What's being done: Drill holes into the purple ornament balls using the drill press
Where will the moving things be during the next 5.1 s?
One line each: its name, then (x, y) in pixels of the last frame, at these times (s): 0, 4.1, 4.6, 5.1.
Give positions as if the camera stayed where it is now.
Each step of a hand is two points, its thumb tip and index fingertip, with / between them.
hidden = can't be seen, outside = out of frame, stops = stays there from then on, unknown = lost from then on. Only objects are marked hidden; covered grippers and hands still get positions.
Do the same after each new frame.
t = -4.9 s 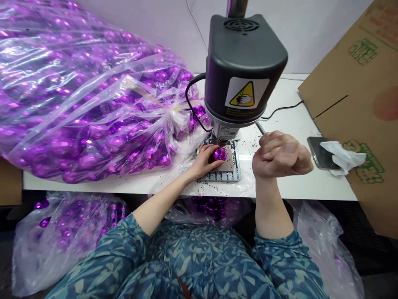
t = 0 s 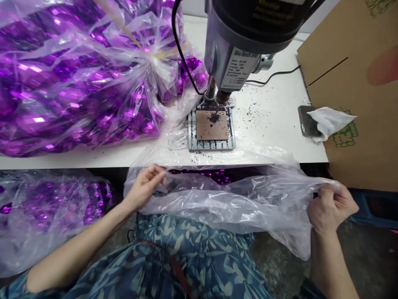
large tied bag full of purple balls: (81, 75) (81, 75) (81, 75) outside
open clear plastic bag with some purple balls: (218, 193) (198, 181) (203, 189) (177, 181)
left hand: (171, 174)/(164, 179) (170, 194)/(179, 190) unknown
right hand: (326, 179)/(319, 186) (220, 198)/(223, 187) (226, 212)/(227, 200) (323, 124)/(310, 120)

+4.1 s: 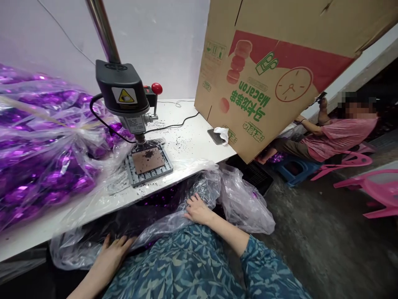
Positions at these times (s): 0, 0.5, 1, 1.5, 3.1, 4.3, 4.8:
large tied bag full of purple balls: (47, 145) (47, 145) outside outside outside outside outside
open clear plastic bag with some purple balls: (152, 212) (155, 213) (128, 203) stops
right hand: (180, 218)/(181, 206) (187, 224)/(186, 214) (187, 131)/(187, 132) (171, 118)/(171, 118) (38, 176)/(50, 160) (60, 117)/(65, 120) (45, 141)/(57, 132)

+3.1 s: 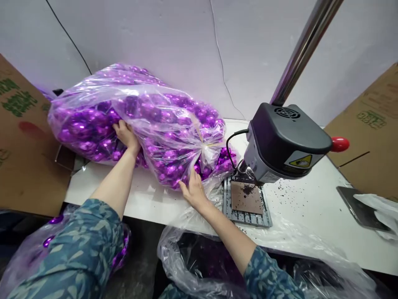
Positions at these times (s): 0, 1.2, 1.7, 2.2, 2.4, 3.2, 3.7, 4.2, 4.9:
large tied bag full of purple balls: (140, 123) (140, 131) (141, 131) (140, 132) (139, 133) (137, 136) (142, 134) (143, 134) (145, 140)
right hand: (177, 181)/(184, 169) (201, 141)/(200, 141) (188, 156)/(194, 150) (191, 140)/(198, 133) (198, 150)/(205, 143) (215, 201)/(219, 190) (200, 190)/(207, 180) (202, 192)/(208, 182) (294, 201)/(309, 190)

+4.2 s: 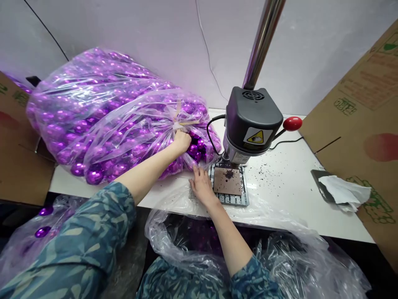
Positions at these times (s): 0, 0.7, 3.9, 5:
drill press lever with red knob: (292, 124) (292, 124) hidden (276, 174)
large tied bag full of purple balls: (118, 118) (149, 133) stops
left hand: (187, 141)/(188, 142) (206, 166)/(208, 156) (231, 185)/(229, 172) (231, 185)/(228, 173)
right hand: (187, 178)/(193, 169) (255, 175)/(262, 162) unknown

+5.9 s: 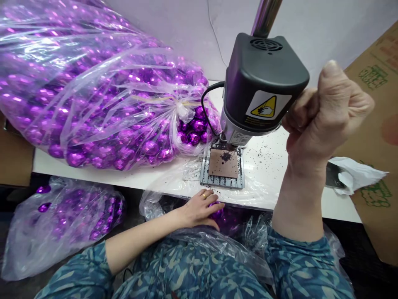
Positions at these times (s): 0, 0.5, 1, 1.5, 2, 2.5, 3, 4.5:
drill press lever with red knob: (303, 113) (306, 112) (305, 114) (307, 114) (306, 117) (307, 117) (291, 147) (306, 113)
purple ornament ball: hidden hidden (208, 155) (214, 152) (221, 156) (225, 160) (225, 160) (212, 213)
left hand: (222, 223)/(223, 204) (199, 140)/(201, 133) (204, 147)/(204, 147) (213, 151)/(208, 147) (223, 161)/(219, 149) (227, 169)/(225, 154) (227, 169)/(224, 154) (213, 227)/(222, 215)
right hand: (331, 58)/(311, 121) (335, 59)/(311, 121) (339, 56)/(317, 121) (349, 62)/(315, 121) (347, 68)/(307, 120) (347, 73)/(312, 123) (321, 132)/(293, 162) (334, 56)/(304, 116)

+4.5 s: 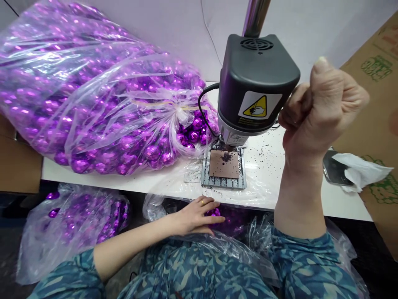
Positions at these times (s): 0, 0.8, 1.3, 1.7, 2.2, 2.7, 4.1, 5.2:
drill press lever with red knob: (300, 110) (300, 108) (301, 110) (301, 111) (301, 111) (297, 124) stops
purple ornament ball: hidden (200, 139) (212, 154) (217, 154) (224, 160) (225, 161) (222, 166) hidden
left hand: (215, 229)/(225, 217) (200, 140)/(199, 132) (209, 148)/(211, 146) (219, 155)/(217, 145) (226, 165)/(225, 152) (228, 169)/(225, 154) (228, 174)/(222, 161) (199, 139)/(206, 140)
right hand: (323, 51)/(300, 113) (330, 53)/(305, 115) (333, 56)/(313, 113) (331, 55)/(309, 114) (331, 68)/(308, 114) (328, 83)/(305, 133) (315, 91)/(296, 135) (327, 84)/(297, 129)

